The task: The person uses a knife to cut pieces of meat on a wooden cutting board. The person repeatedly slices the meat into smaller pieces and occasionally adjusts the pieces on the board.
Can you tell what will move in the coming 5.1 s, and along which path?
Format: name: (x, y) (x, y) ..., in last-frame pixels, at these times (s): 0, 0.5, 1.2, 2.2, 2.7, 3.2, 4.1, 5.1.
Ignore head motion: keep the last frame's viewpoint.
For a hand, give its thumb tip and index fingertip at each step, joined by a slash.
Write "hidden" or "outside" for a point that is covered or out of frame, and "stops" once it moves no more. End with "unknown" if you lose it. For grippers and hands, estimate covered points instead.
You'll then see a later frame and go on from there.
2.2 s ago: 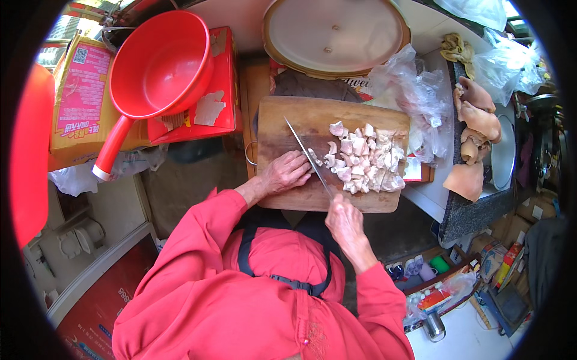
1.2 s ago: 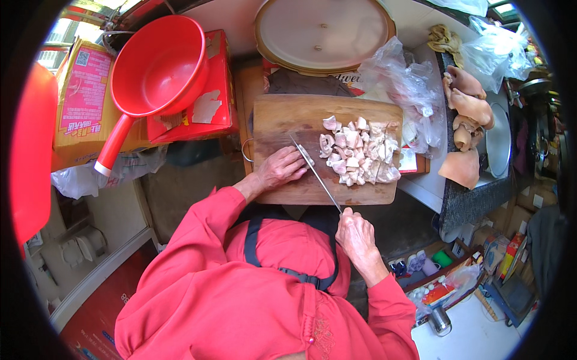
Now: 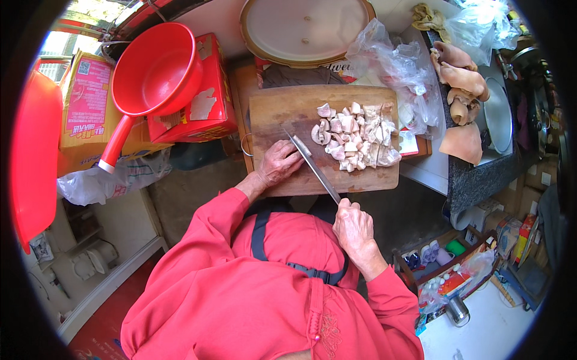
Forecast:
large kitchen knife: (319, 174) (300, 150) (312, 169) (302, 161) (321, 152) (329, 170) (318, 171) (293, 149)
curved slice of meat: hidden hidden hidden (299, 149) (303, 125) (302, 117) stops
left hand: (300, 159)/(304, 153) (300, 160)/(304, 152) (300, 159)/(299, 153) (298, 164)/(300, 158) (299, 160)/(299, 153) (288, 170)/(284, 157) (300, 164)/(306, 155) (300, 166)/(303, 159)
right hand: (344, 213)/(347, 212) (324, 187)/(327, 184) (339, 205)/(343, 206) (319, 201)/(321, 201) (334, 189)/(337, 194) (342, 209)/(345, 211) (341, 206)/(345, 205) (326, 182)/(327, 179)

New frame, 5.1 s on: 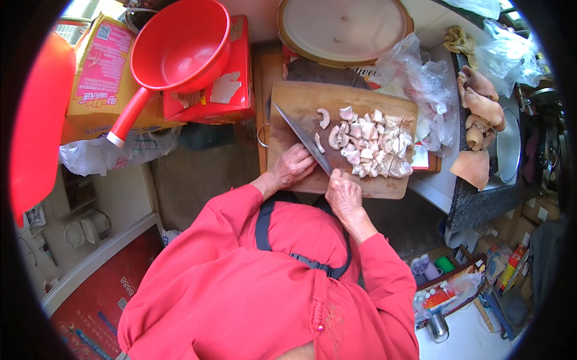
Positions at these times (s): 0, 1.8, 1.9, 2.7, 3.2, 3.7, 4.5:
large kitchen knife: (308, 146) (329, 167) (328, 168) (329, 171) (307, 139) (381, 154) (381, 161)
small chunk of pale meat: (309, 152) (313, 149) (311, 149) (310, 149) (307, 150) (296, 151) (306, 146)
left hand: (313, 163)/(318, 157) (313, 161)/(315, 156) (313, 161)/(315, 156) (313, 163)/(314, 158) (309, 163)/(313, 158) (297, 160)/(299, 155) (299, 163)/(308, 155)
right hand: (336, 184)/(338, 180) (343, 204)/(349, 208) (343, 206)/(349, 210) (347, 205)/(349, 209) (327, 174)/(331, 175) (368, 188)/(363, 193) (369, 198)/(364, 200)

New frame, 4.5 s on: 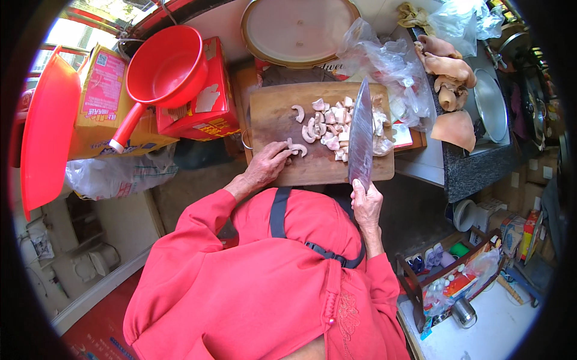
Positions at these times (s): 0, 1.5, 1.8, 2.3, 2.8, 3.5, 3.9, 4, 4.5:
large kitchen knife: (361, 144) (360, 144) (381, 195) (386, 254) (377, 250) (349, 202) (358, 231) (360, 241) (355, 238)
small chunk of pale meat: (288, 144) hidden hidden hidden hidden hidden hidden hidden (283, 156)
left hand: (285, 161)/(291, 151) (297, 135)/(303, 132) (310, 147)/(314, 142) (339, 216)/(340, 208) (324, 194)/(325, 194) (295, 169)/(295, 169) (292, 195)/(299, 196) (292, 201)/(299, 200) (264, 161)/(267, 156)
right hand: (357, 181)/(353, 185) (348, 180)/(346, 186) (357, 213)/(351, 216) (359, 264)/(356, 263) (349, 257)/(348, 255) (317, 216)/(318, 214) (323, 243)/(318, 240) (323, 248)/(319, 247) (318, 254)/(313, 252)

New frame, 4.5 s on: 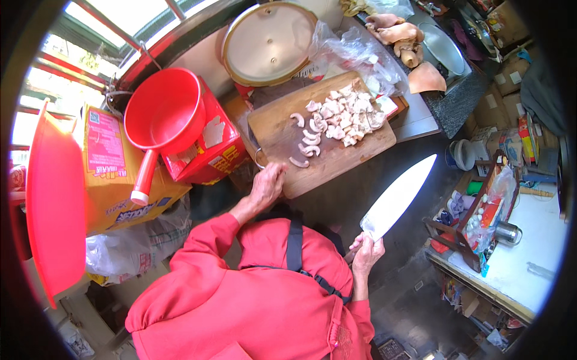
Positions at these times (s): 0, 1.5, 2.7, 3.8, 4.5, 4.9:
large kitchen knife: (392, 203) (327, 201) (334, 186) (340, 184) (343, 183) (348, 185)
small chunk of pale meat: (298, 163) (303, 149) (294, 141) (313, 154) (310, 142) (306, 157)
left hand: (282, 175)/(284, 169) (302, 164)/(306, 152) (286, 134)/(291, 135) (304, 144)/(315, 145) (301, 145)/(314, 138) (297, 150)/(306, 145)
right hand: (368, 234)/(363, 235) (333, 229)/(330, 233) (336, 217)/(332, 221) (341, 217)/(338, 222) (345, 216)/(342, 220) (346, 216)/(343, 220)

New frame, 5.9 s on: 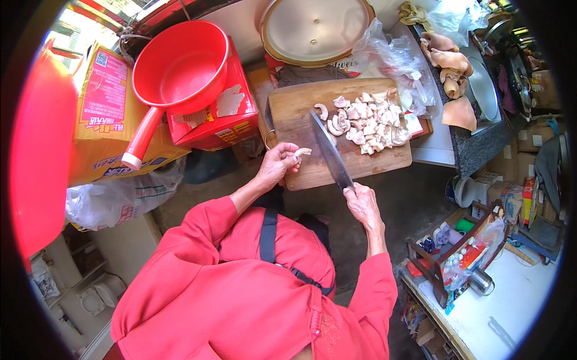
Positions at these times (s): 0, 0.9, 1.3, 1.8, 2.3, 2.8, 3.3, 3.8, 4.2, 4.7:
large kitchen knife: (334, 160) (332, 188) (335, 187) (337, 184) (337, 183) (337, 181) (335, 181) (331, 182) (339, 187) (337, 197)
small chunk of pale meat: (301, 153) (310, 144) (310, 144) (309, 145) (308, 144) (307, 144) (307, 144) (305, 143) (310, 147) (313, 145)
left hand: (297, 155)/(298, 149) (307, 152)/(310, 144) (307, 151)/(312, 144) (305, 153)/(312, 145) (302, 154)/(310, 144) (301, 153)/(309, 144) (302, 154)/(309, 143) (302, 153)/(307, 142) (304, 151)/(304, 139) (309, 151)/(311, 143)
right hand: (347, 189)/(349, 193) (340, 215)/(338, 223) (345, 213)/(345, 222) (352, 209)/(351, 218) (351, 207)/(352, 216) (352, 203)/(353, 211) (349, 203)/(349, 211) (344, 206)/(345, 214) (348, 214)/(345, 222) (345, 224)/(343, 231)

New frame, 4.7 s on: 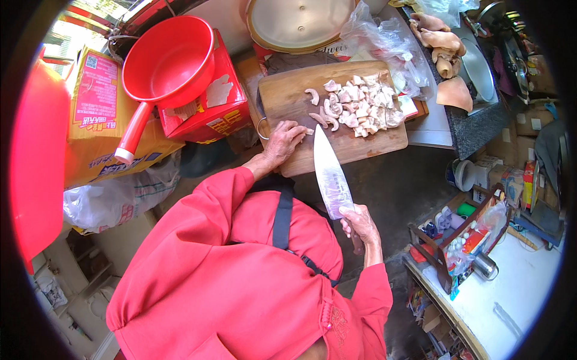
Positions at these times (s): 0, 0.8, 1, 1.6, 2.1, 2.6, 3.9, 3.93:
large kitchen knife: (333, 182) (336, 181) (335, 181) (334, 180) (329, 182) (329, 182) (480, 137) (480, 137)
right hand: (343, 209)/(341, 217) (349, 205)/(347, 211) (347, 205)/(344, 210) (348, 203)/(346, 208) (342, 205)/(344, 211) (339, 208)/(340, 213) (471, 168)/(470, 168) (471, 168)/(471, 168)

